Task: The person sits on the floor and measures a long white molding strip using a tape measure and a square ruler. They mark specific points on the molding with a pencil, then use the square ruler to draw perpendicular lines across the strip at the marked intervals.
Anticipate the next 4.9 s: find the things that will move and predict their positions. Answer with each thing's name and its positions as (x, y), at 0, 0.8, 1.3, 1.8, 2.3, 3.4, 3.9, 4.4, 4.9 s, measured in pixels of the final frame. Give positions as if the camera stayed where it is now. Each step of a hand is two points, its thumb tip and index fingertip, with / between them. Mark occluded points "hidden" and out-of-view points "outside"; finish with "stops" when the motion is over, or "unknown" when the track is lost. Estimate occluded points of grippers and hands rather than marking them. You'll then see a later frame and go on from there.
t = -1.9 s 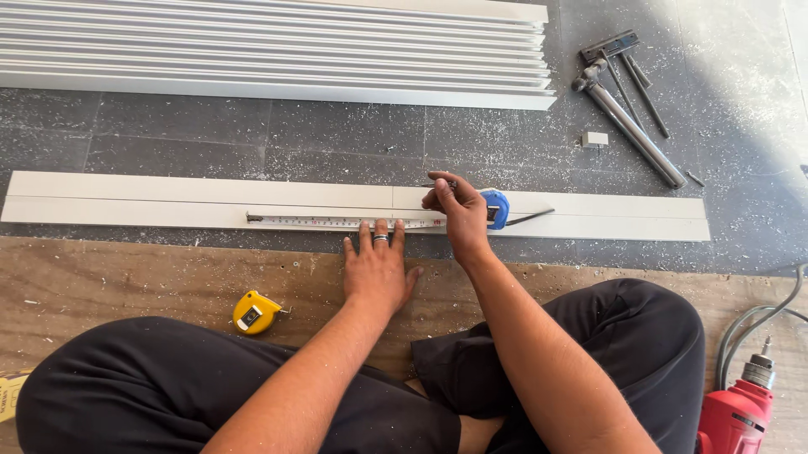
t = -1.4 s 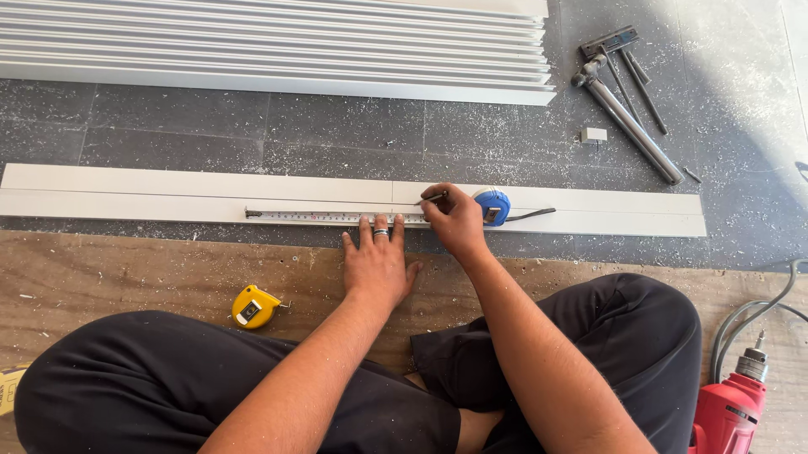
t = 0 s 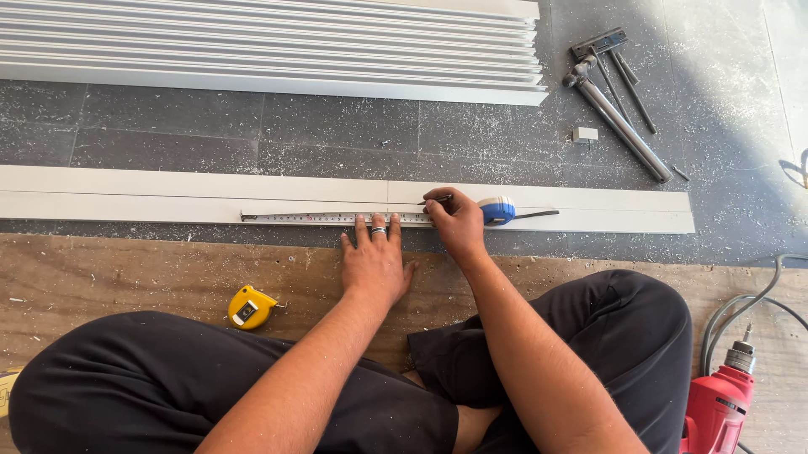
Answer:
blue and white tape measure: (497, 211) (497, 209) (497, 207) (498, 208) (497, 211) hidden (498, 213) (486, 211) (468, 210)
dark pencil: (437, 201) (432, 200) (432, 201) (430, 202) (428, 205) (427, 205) (433, 195) (417, 198) (391, 199)
right hand: (432, 202)/(428, 197) (426, 203)/(423, 198) (427, 203)/(423, 199) (426, 205)/(422, 200) (423, 208)/(420, 204) (423, 209)/(421, 203) (434, 195)/(424, 192) (419, 197)/(409, 194) (397, 198)/(388, 195)

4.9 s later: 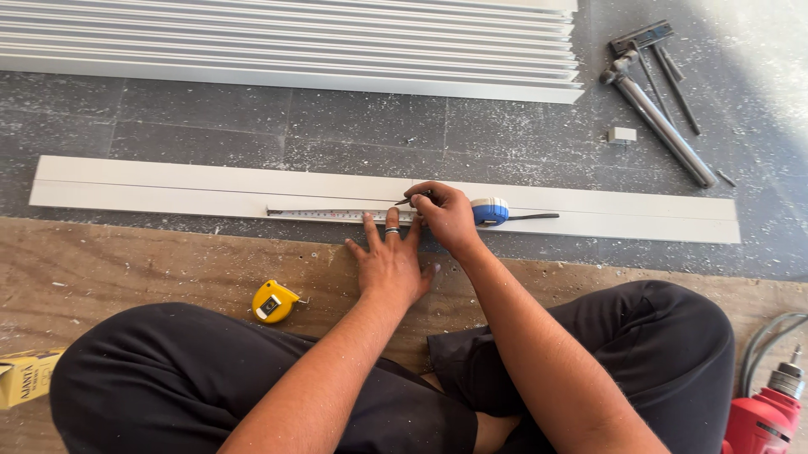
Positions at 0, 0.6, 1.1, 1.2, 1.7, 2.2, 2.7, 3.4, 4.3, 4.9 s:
blue and white tape measure: (490, 212) (486, 216) (484, 215) (484, 216) (483, 215) (502, 218) (538, 223) (534, 223) (537, 223) (538, 218)
dark pencil: (412, 198) (405, 202) (401, 205) (400, 205) (401, 203) (441, 172) (482, 192) (472, 183) (474, 184) (473, 191)
right hand: (417, 197)/(409, 194) (407, 202)/(402, 197) (404, 205)/(401, 200) (404, 205)/(401, 200) (404, 204)/(400, 199) (443, 177)/(435, 165) (470, 193)/(472, 179) (455, 212)/(461, 191) (458, 213)/(463, 194) (462, 214)/(468, 199)

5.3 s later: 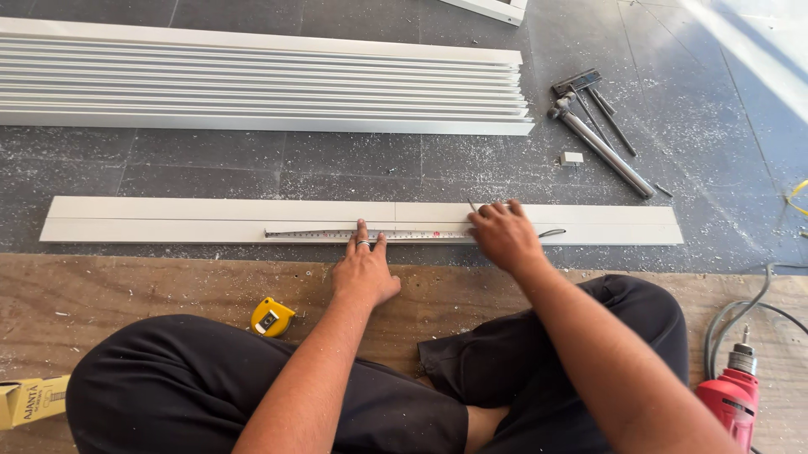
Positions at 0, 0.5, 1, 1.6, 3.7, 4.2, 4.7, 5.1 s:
blue and white tape measure: (515, 230) (525, 230) (529, 233) (523, 228) (533, 173) stops
dark pencil: (475, 209) (492, 200) (492, 205) (489, 207) (463, 184) (447, 187) stops
left hand: (390, 284)/(379, 231) (393, 275)/(364, 229) (391, 269)/(364, 229) (376, 258)/(359, 235) (211, 244)/(167, 229) (404, 250)/(373, 215) (392, 248)/(376, 217) (398, 247)/(397, 200)
right hand: (466, 232)/(472, 216) (485, 231)/(487, 212) (486, 232)/(489, 218) (486, 235)/(486, 223) (458, 206)/(456, 193) (443, 241)/(444, 190) stops

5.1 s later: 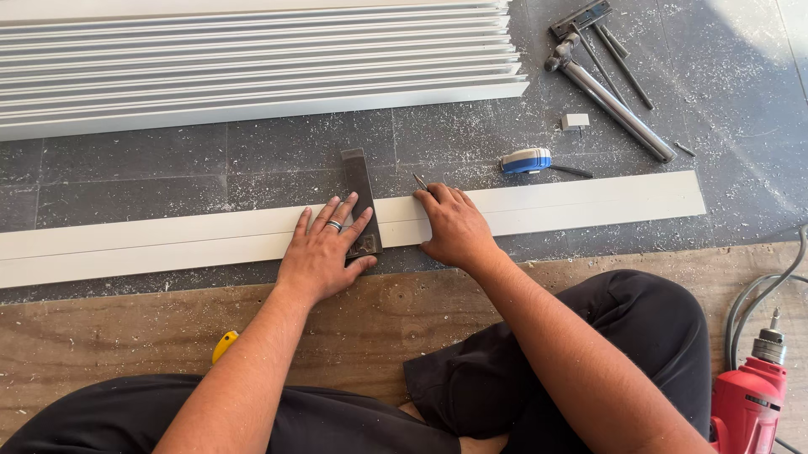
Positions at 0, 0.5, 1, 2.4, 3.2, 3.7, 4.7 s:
dark pencil: (420, 183) (421, 182) (421, 187) (419, 185) (428, 194) (402, 229) (399, 236)
dark metal square ruler: (361, 206) (374, 213) stops
left hand: (375, 262)/(370, 207) (380, 277)/(382, 230) stops
right hand: (429, 243)/(420, 191) (427, 242)/(419, 193) (428, 246)/(419, 194) (426, 246)/(419, 194) (422, 195)/(419, 183) (407, 230)/(400, 223) (405, 237)/(400, 232)

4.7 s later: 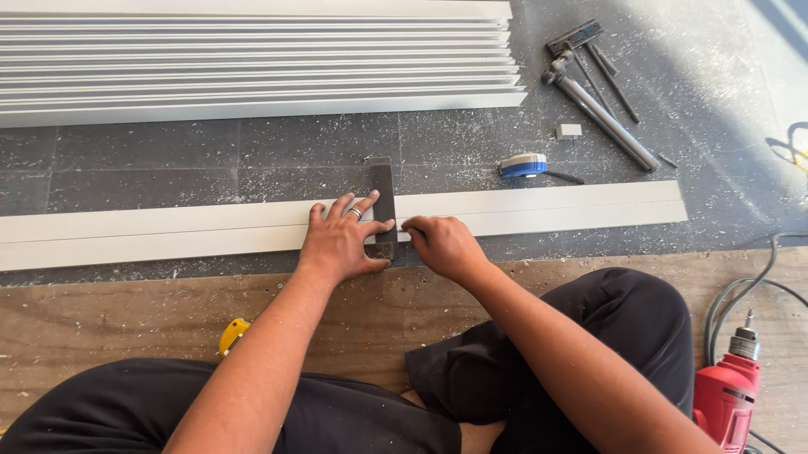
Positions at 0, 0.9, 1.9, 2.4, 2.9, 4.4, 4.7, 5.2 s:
dark pencil: (407, 231) (407, 200) (405, 197) (421, 181) (422, 181) (422, 184) (419, 193) (366, 227)
dark metal square ruler: (383, 211) (385, 210) (385, 212) (383, 212) (351, 213) (340, 216) stops
left hand: (386, 272)/(388, 227) (385, 274)/(388, 230) (385, 276)/(390, 231) (384, 270)/(388, 226) (353, 270)/(357, 225) (343, 278)/(347, 231) stops
right hand: (413, 232)/(408, 227) (411, 200)/(405, 194) (406, 198)/(401, 192) (423, 248)/(415, 181) (424, 247)/(417, 182) (420, 249)/(415, 185) (408, 238)/(414, 184) (372, 224)/(368, 222)

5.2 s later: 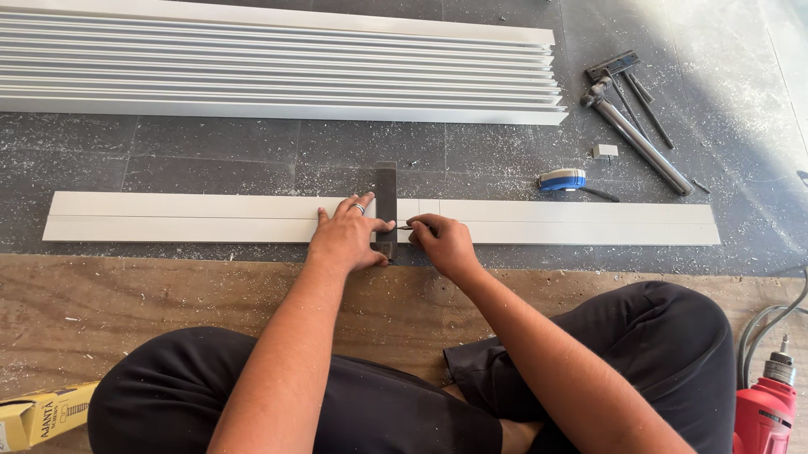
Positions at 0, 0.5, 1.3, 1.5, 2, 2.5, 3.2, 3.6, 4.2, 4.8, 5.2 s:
dark pencil: (410, 227) (408, 226) (410, 242) (424, 212) (409, 199) (407, 198) (407, 216) (406, 211) (546, 191) (536, 199) (518, 198)
dark metal square ruler: (386, 213) (386, 211) (388, 214) (389, 214) (387, 211) (385, 211) (386, 212) (387, 209) (383, 201) (368, 187) (357, 165)
left hand: (385, 272)/(391, 227) (385, 271)/(389, 227) (386, 271)/(391, 227) (386, 270)/(393, 227) (386, 271)/(391, 228) (386, 270)/(390, 229) (384, 269)/(391, 227) (383, 268)/(391, 225) (394, 258)/(379, 220) (348, 217)/(335, 208) (372, 170)/(369, 173)
right hand: (416, 224)/(412, 223) (412, 226)/(410, 224) (409, 247)/(408, 246) (425, 211)/(422, 207) (411, 200)/(410, 193) (409, 198)/(407, 193) (409, 216)/(406, 213) (407, 209)/(406, 210) (541, 193)/(539, 179) (536, 195)/(526, 186) (521, 197)/(511, 189)

